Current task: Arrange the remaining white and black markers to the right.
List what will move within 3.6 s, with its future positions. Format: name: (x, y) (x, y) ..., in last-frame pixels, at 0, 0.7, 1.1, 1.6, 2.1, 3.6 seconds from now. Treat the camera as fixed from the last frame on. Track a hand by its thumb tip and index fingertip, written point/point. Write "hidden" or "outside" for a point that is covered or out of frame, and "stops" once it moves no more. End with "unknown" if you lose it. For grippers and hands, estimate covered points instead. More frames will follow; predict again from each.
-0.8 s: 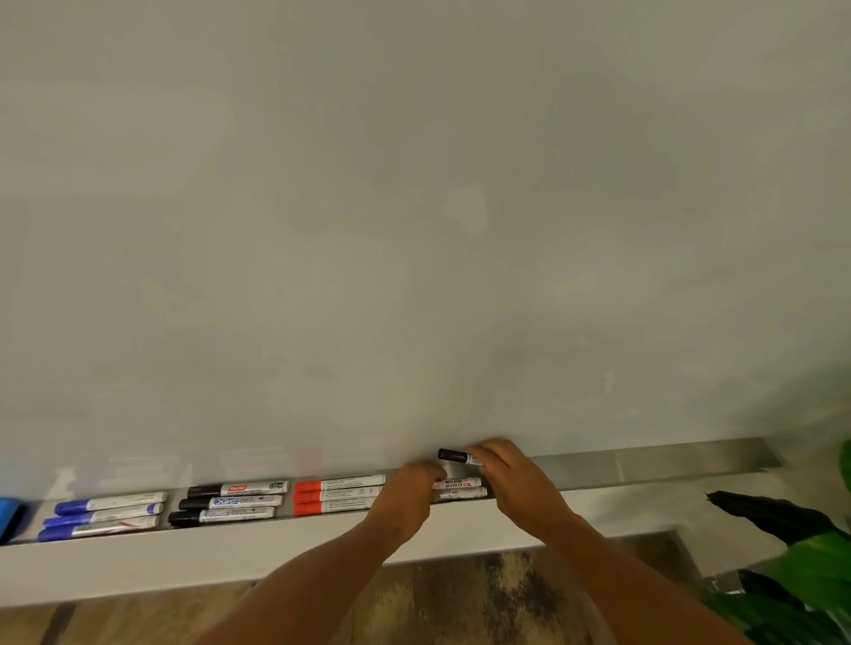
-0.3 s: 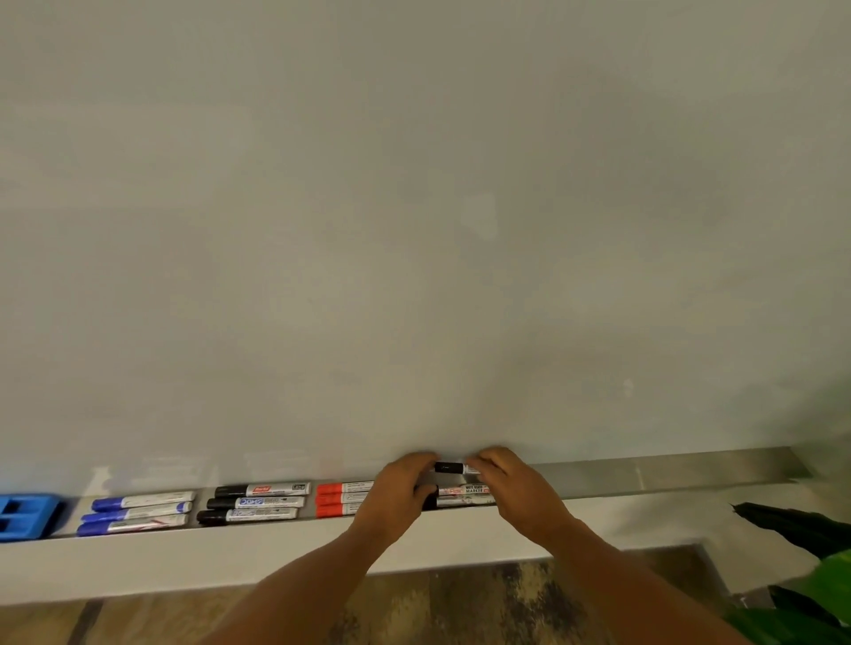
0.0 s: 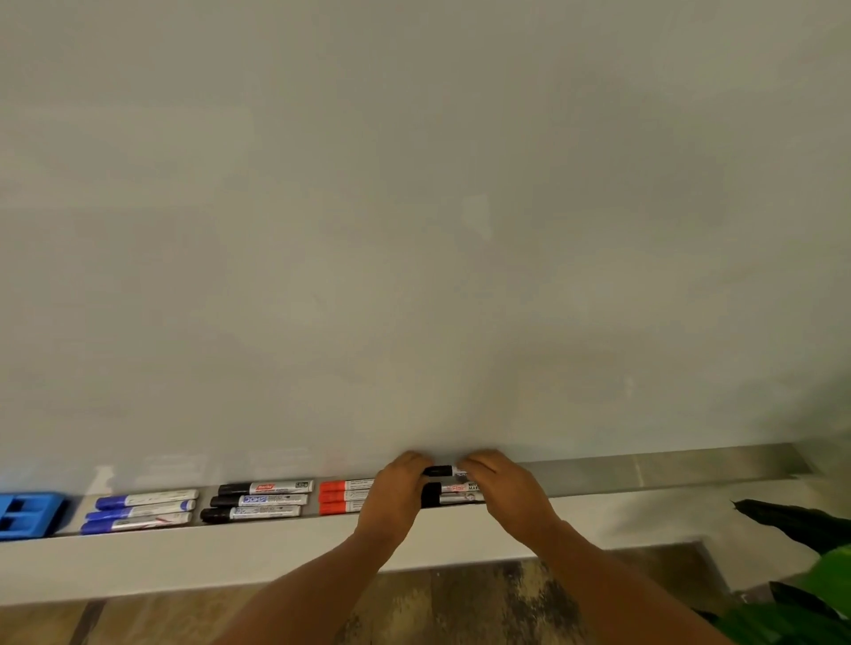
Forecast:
white marker with black cap: (460, 471) (455, 476) (463, 477) (444, 478) (415, 479) (368, 485)
pair of white markers with black caps: (459, 493) (454, 494) (458, 494) (445, 494) (416, 495) (363, 500)
bunch of red-capped markers: (358, 496) (358, 496) (349, 495) (369, 494) (328, 498) (282, 501)
bunch of three black-capped markers: (258, 501) (258, 501) (258, 501) (258, 501) (227, 504) (199, 508)
left hand: (428, 474)/(435, 466) (410, 493)/(424, 471) (387, 508)/(408, 481) (357, 501)/(378, 475) (296, 501)/(303, 489) (203, 506)/(163, 469)
right hand: (482, 508)/(464, 471) (475, 502)/(463, 477) (485, 480)/(495, 469) (478, 478)/(479, 470) (447, 480)/(444, 484) (360, 493)/(403, 468)

